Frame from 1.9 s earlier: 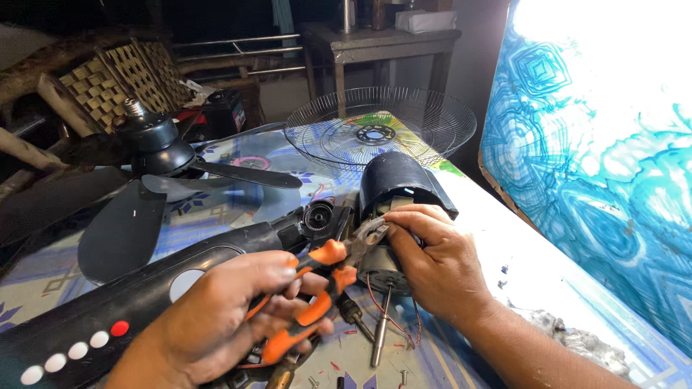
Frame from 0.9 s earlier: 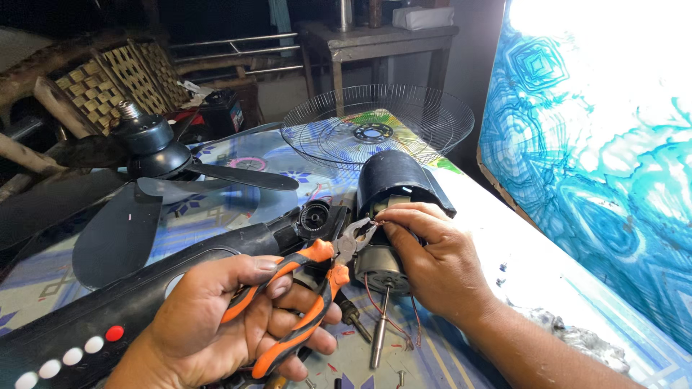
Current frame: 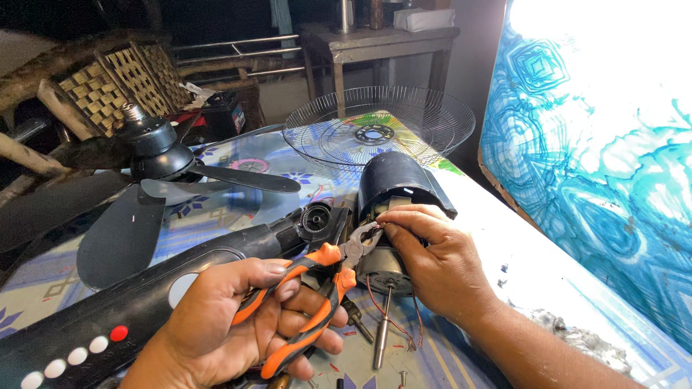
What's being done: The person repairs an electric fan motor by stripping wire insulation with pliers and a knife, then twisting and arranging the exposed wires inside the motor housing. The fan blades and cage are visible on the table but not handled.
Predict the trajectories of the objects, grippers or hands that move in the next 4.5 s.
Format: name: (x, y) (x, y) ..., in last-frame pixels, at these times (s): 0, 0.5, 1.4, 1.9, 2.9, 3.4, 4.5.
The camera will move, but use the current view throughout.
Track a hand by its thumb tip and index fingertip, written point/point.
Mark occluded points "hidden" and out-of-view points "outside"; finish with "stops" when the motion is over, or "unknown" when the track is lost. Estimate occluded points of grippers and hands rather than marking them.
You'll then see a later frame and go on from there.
orange-handled pliers: (329, 277) (329, 273) (329, 282) (329, 275) (334, 248) (304, 244) (303, 258)
left hand: (274, 269)/(334, 273) (282, 261)/(334, 271) (304, 276)/(320, 296) (285, 262)/(342, 264) (304, 303)/(309, 277) (290, 267)/(284, 275) (299, 302)/(286, 263)
right hand: (388, 229)/(381, 219) (390, 231)/(381, 220) (392, 230)/(386, 222) (391, 230)/(384, 221) (397, 229)/(390, 219) (372, 245)/(386, 225) (384, 237)/(384, 232)

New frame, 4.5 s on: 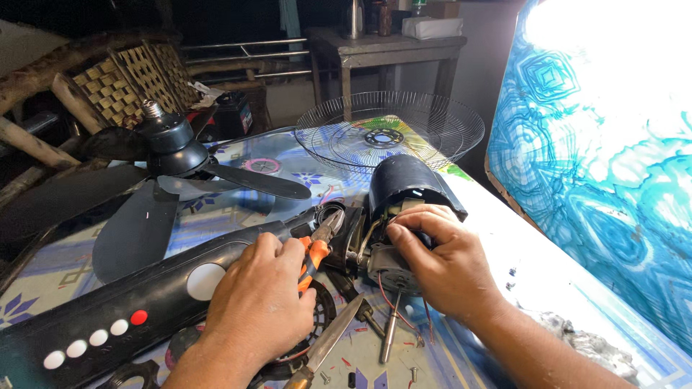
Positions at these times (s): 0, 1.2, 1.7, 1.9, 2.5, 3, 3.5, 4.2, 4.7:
orange-handled pliers: (314, 252) (291, 303) stops
thin red motor lead wire: (393, 307) (387, 311) (389, 304) (389, 299) (406, 249) (418, 260) (398, 241) (399, 248) (401, 246)
thin red motor lead wire: (429, 320) hidden (433, 295) (437, 292) (456, 308) (459, 299) (444, 304) stops
red and black housing wires: (390, 220) (412, 220) (412, 220) (412, 220) (412, 220) (412, 220) (397, 212) (396, 218) (397, 219)
left hand: (308, 295)/(296, 257) (350, 319)/(383, 293) (383, 313)/(386, 299) (385, 289)/(389, 278) (414, 258)/(410, 271) (415, 266)/(422, 258) (397, 247)/(408, 254) (399, 250)/(410, 259) (401, 253)/(410, 261)
right hand: (393, 234)/(394, 229) (403, 311)/(452, 316) (435, 310)/(440, 319) (441, 301)/(442, 311) (463, 290)/(454, 294) (446, 247)/(437, 254) (433, 224)/(414, 222) (419, 242)/(408, 239) (420, 244)/(409, 237)

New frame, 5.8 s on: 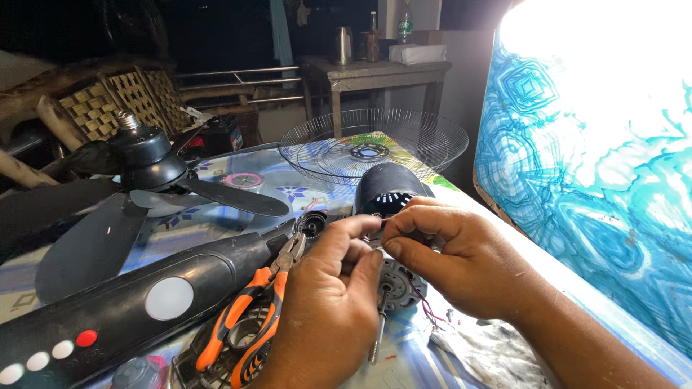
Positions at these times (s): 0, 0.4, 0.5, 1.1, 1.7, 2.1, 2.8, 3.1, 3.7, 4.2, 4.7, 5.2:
thin red motor lead wire: (377, 246) (369, 247) (366, 272) (378, 263) (387, 252) (366, 241) (345, 238) (392, 250) (391, 242) (395, 238) (389, 239) (393, 253)
left hand: (387, 255)/(386, 227) (370, 245)/(369, 246) (365, 233)/(365, 235) (371, 238)/(376, 238) (395, 257)/(392, 236) (363, 241)/(370, 244) (353, 240)/(343, 214) (399, 253)/(401, 237) (387, 243)/(397, 234) (395, 243)/(399, 243) (392, 243)/(395, 249) (383, 242)/(388, 243)
right hand: (392, 249)/(387, 247) (403, 249)/(397, 246) (400, 242)/(395, 239) (393, 252)/(392, 242) (398, 250)/(399, 250) (439, 313)/(407, 295) (402, 246)/(396, 242) (402, 245)/(401, 236) (403, 253)/(401, 248) (399, 252)/(401, 248) (400, 254)/(385, 234) (402, 250)/(400, 245)

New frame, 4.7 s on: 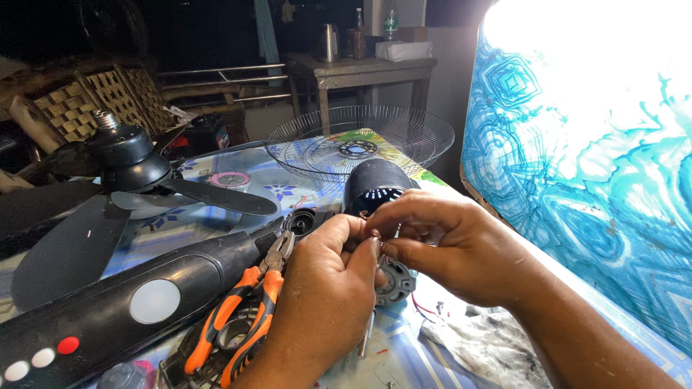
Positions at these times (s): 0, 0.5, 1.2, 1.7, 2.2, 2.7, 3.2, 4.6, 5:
thin red motor lead wire: (376, 236) (381, 249) (381, 251) (342, 243) (352, 243) (360, 252) (369, 246) (371, 260) (380, 247)
left hand: (379, 240)/(383, 246) (370, 239)/(376, 239) (370, 237)/(376, 237) (341, 229)/(347, 213) (343, 246)/(353, 241) (352, 257)/(357, 252) (368, 250)/(370, 248) (387, 255)/(381, 258) (391, 254)/(387, 247)
right hand: (388, 250)/(372, 230) (390, 247)/(388, 241) (391, 256)/(386, 240) (399, 258)/(396, 254) (413, 292)/(393, 272) (397, 263)/(387, 255) (386, 260)/(379, 246) (387, 241)/(395, 249) (395, 236)/(393, 255)

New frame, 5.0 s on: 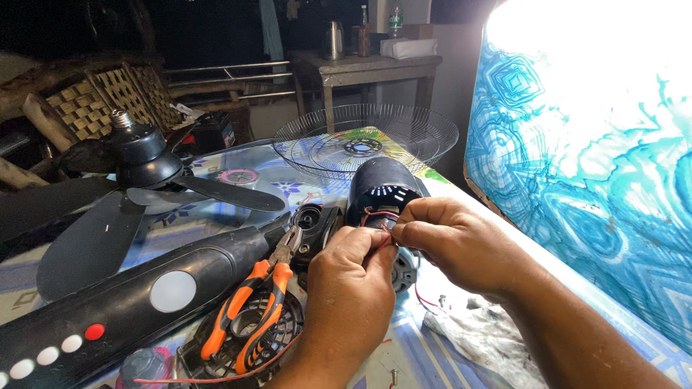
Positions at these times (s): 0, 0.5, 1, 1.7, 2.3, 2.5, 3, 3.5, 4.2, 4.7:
thin red motor lead wire: (383, 240) (372, 237) (374, 238) (370, 236) (372, 244) (367, 232) (371, 235) (368, 237) (382, 250) (380, 253)
left hand: (393, 246)/(389, 240) (378, 243)/(384, 237) (385, 240)/(390, 239) (381, 236)/(386, 237) (384, 238)/(380, 233) (374, 236)/(380, 240) (380, 237)/(384, 242) (377, 241)/(381, 245) (389, 252)/(388, 244) (389, 258)/(389, 248)
right hand: (396, 230)/(394, 248) (388, 242)/(387, 213) (391, 242)/(387, 229) (393, 237)/(389, 220) (389, 224)/(384, 237) (382, 233)/(384, 229) (391, 233)/(390, 229) (385, 234)/(380, 216) (408, 226)/(389, 211) (403, 240)/(389, 228)

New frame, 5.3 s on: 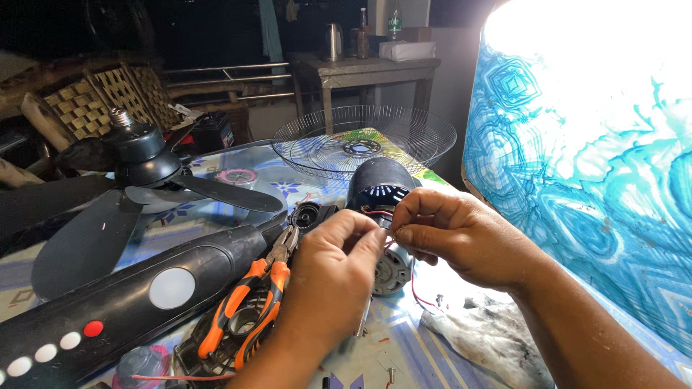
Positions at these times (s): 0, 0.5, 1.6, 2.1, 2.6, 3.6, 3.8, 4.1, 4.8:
thin red motor lead wire: (387, 244) (388, 245) (383, 259) (393, 256) (393, 266) (385, 245) (381, 245) (382, 244) (385, 239)
left hand: (384, 232)/(383, 243) (385, 233)/(385, 245) (388, 234)/(388, 241) (388, 241)/(384, 242) (382, 245)/(380, 248) (376, 242)/(376, 254) (375, 241)/(375, 257) (379, 241)/(383, 253) (382, 242)/(385, 254)
right hand: (399, 235)/(394, 234) (399, 241)/(394, 239) (402, 242)/(382, 199) (401, 248)/(378, 210) (407, 253)/(396, 252) (391, 237)/(390, 246) (389, 241)/(386, 244) (395, 238)/(377, 233) (392, 245)/(379, 242)

